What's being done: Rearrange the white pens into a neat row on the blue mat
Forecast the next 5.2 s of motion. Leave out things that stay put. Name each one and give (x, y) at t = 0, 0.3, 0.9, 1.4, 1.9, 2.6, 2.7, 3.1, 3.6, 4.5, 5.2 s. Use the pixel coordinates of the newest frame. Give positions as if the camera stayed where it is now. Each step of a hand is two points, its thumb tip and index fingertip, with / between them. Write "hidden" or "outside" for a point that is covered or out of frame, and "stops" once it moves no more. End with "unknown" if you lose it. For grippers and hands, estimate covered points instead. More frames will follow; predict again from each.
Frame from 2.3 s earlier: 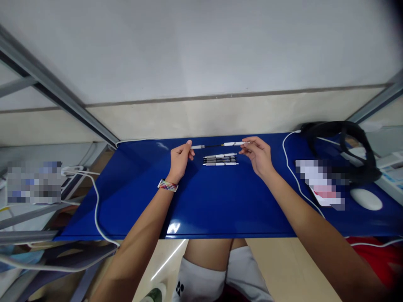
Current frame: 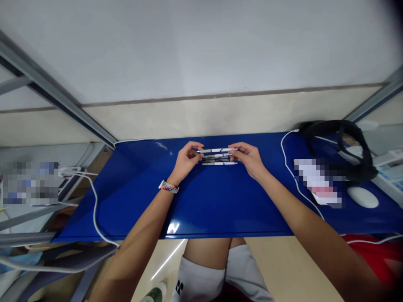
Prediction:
right hand: (229, 151)/(230, 148) (229, 151)/(229, 149) (229, 151)/(230, 148) (230, 151)/(230, 149) (232, 149)/(228, 146) (232, 149)/(227, 145) (233, 148)/(226, 144) (237, 146)/(228, 143) stops

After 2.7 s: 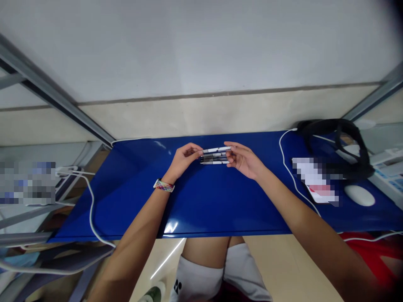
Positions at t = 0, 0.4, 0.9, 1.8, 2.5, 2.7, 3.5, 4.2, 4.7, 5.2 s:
right hand: (231, 147)/(224, 143) (235, 145)/(226, 142) (235, 147)/(229, 142) (236, 145)/(230, 141) (236, 144)/(231, 141) (237, 144)/(231, 141) (237, 143)/(234, 140) (238, 142)/(234, 138) stops

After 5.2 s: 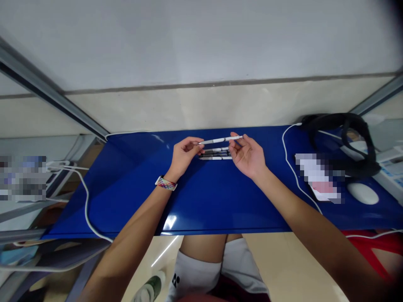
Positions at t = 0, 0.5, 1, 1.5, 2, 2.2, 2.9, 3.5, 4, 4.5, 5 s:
white pen with grey grip: (221, 140) (220, 140) (220, 140) (220, 141) (218, 140) (216, 141) (217, 146) (218, 148) stops
left hand: (205, 146)/(204, 142) (205, 145)/(203, 142) (205, 145)/(203, 142) (205, 146)/(203, 142) (205, 146)/(204, 142) (203, 144)/(201, 140) (202, 147)/(203, 146) (197, 149)/(204, 147) (196, 148)/(203, 146) (196, 137)/(206, 134) (194, 134)/(212, 140)
right hand: (242, 135)/(235, 134) (239, 136)/(235, 134) (238, 137)/(235, 134) (238, 136)/(236, 133) (237, 135)/(235, 132) (233, 140)/(232, 138) (231, 146)/(224, 144) (233, 148)/(225, 146) (233, 148)/(226, 147) (234, 140)/(228, 135) (233, 138)/(224, 135)

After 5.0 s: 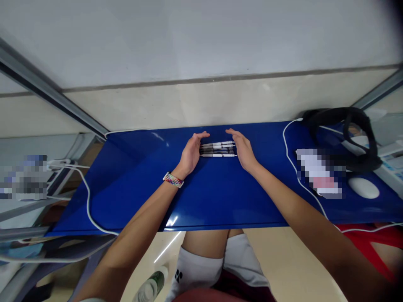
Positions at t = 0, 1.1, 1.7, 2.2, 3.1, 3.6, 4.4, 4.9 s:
white pen with grey grip: (219, 155) (218, 156) (217, 161) (218, 151) (217, 142) stops
left hand: (194, 130)/(212, 136) (187, 130)/(202, 134) (188, 131)/(200, 135) (187, 132)/(200, 136) (208, 144)/(208, 143) (200, 136)/(201, 154) (202, 138)/(201, 148) (207, 146)/(202, 140)
right hand: (234, 134)/(224, 131) (221, 156)/(219, 159) (218, 163)/(216, 161) (221, 153)/(220, 153) (228, 139)/(228, 139) (226, 144)/(225, 139) (229, 140)/(228, 136) (230, 140)/(229, 136)

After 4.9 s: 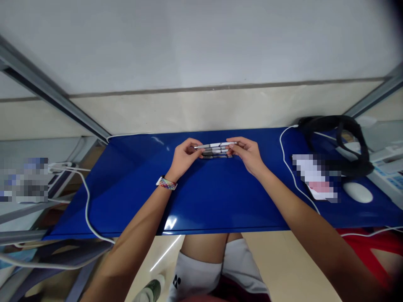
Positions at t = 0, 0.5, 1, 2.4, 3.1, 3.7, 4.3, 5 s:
white pen with grey grip: (216, 145) (218, 144) (218, 143) (224, 140) (222, 140) (220, 141) (215, 147) (214, 148)
left hand: (207, 151)/(202, 145) (203, 147)/(201, 148) (201, 145)/(198, 144) (195, 144)/(194, 144) (196, 145)/(192, 142) (197, 145)/(194, 143) (196, 140)/(193, 156) (196, 139)/(192, 158)
right hand: (229, 145)/(227, 141) (229, 145)/(228, 141) (233, 143)/(231, 140) (244, 139)/(242, 136) (244, 140)/(242, 137) (241, 141)/(239, 137) (227, 149)/(225, 145) (226, 149)/(223, 147)

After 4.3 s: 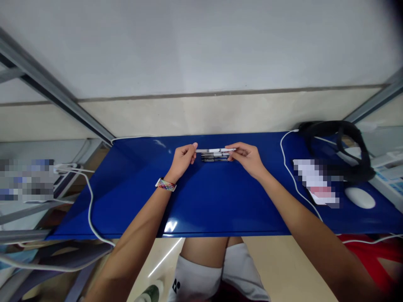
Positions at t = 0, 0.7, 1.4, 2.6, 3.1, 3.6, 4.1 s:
left hand: (198, 143)/(194, 159) (198, 143)/(194, 161) (200, 146)/(196, 160) (204, 153)/(202, 137) (201, 150)/(196, 137) (203, 149)/(200, 143) (204, 150)/(200, 145)

